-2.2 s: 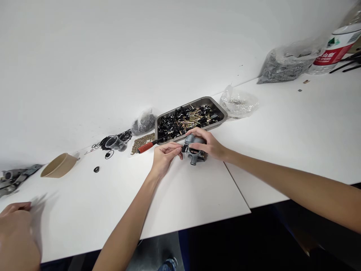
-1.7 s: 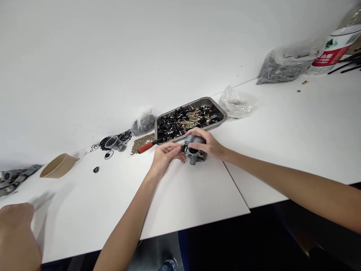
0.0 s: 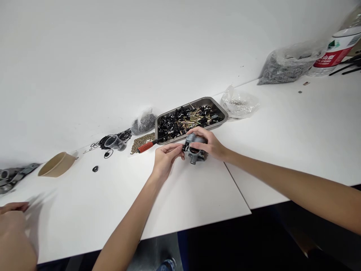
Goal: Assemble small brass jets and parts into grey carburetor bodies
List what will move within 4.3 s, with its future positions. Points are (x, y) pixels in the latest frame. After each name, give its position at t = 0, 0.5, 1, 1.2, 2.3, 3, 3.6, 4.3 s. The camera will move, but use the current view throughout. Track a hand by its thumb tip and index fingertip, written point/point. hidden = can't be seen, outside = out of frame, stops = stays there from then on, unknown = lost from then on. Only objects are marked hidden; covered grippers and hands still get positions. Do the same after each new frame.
left hand: (184, 146)/(184, 145) (184, 147)/(184, 147) (185, 153)/(186, 148) (184, 152)/(184, 147) (186, 152)/(186, 147) (185, 150)/(186, 147) (187, 151)/(188, 146) (155, 141)/(151, 138)

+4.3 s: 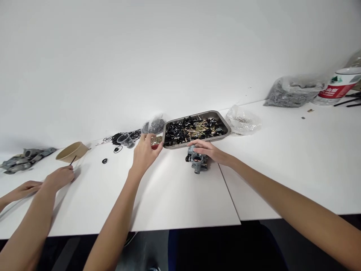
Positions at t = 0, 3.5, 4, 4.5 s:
left hand: (163, 144)/(159, 141) (122, 139)/(125, 142) stops

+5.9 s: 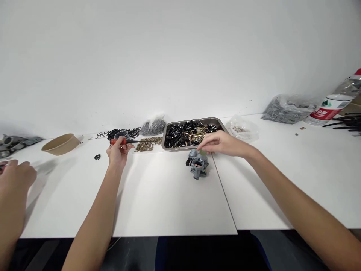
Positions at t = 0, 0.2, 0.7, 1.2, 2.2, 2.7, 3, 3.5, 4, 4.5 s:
red-handled screwdriver: (126, 141) (127, 141) (127, 142) (127, 141) (156, 144) (158, 145) (159, 145) (164, 139) (179, 123) (180, 127)
round brass valve plate: (202, 152) (200, 158) (198, 162) (198, 163) hidden hidden hidden hidden (198, 163) (198, 163)
left hand: (123, 135)/(125, 139) (123, 135)/(126, 139) (124, 137)/(127, 139) (124, 136)/(127, 139) (145, 136)/(152, 138) (148, 138)/(156, 139) (151, 138)/(156, 140) (163, 132)/(163, 136) (188, 116)/(177, 121) (186, 120)/(181, 129)
right hand: (203, 148)/(198, 150) (198, 156)/(195, 156) (197, 162)/(193, 162) (198, 161)/(192, 159) (188, 159)/(188, 154) (188, 158)/(190, 157) (189, 159)/(191, 158) (191, 158)/(195, 159) (195, 152)/(198, 154) (194, 153)/(196, 155)

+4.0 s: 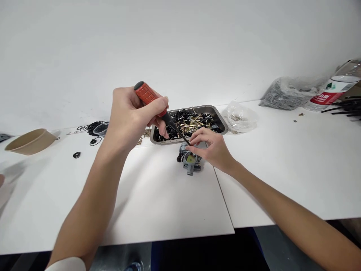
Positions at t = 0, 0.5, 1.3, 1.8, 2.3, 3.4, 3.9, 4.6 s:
red-handled screwdriver: (161, 111) (164, 118) (154, 112) (155, 116) (172, 127) (181, 129) (194, 129) (188, 128)
left hand: (174, 101)/(160, 110) (172, 107)/(165, 120) (164, 102)/(163, 115) (168, 106)/(163, 123) (183, 119)/(177, 130) (196, 128)/(187, 134) (212, 121)/(219, 106) (195, 115)/(200, 100)
right hand: (186, 147)/(191, 149) (186, 148)/(189, 151) (186, 168)/(178, 145) (185, 168)/(179, 157) (187, 170)/(182, 159) stops

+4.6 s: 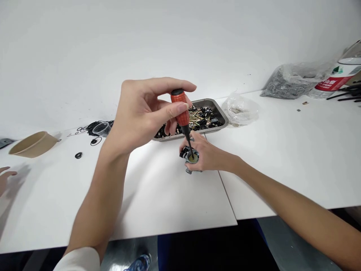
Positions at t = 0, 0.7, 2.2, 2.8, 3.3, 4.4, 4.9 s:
red-handled screwdriver: (184, 121) (186, 122) (191, 124) (191, 125) (192, 127) (190, 128) (188, 129)
left hand: (191, 107)/(196, 90) (197, 107)/(201, 84) (202, 113)/(210, 86) (196, 108)/(208, 90) (203, 119)/(212, 98) (199, 113)/(211, 95) (204, 122)/(209, 102)
right hand: (188, 164)/(182, 154) (188, 164)/(182, 153) (187, 164)/(182, 154) (188, 164)/(183, 154) (188, 164)/(182, 153) (188, 167)/(177, 147) (187, 166)/(178, 149)

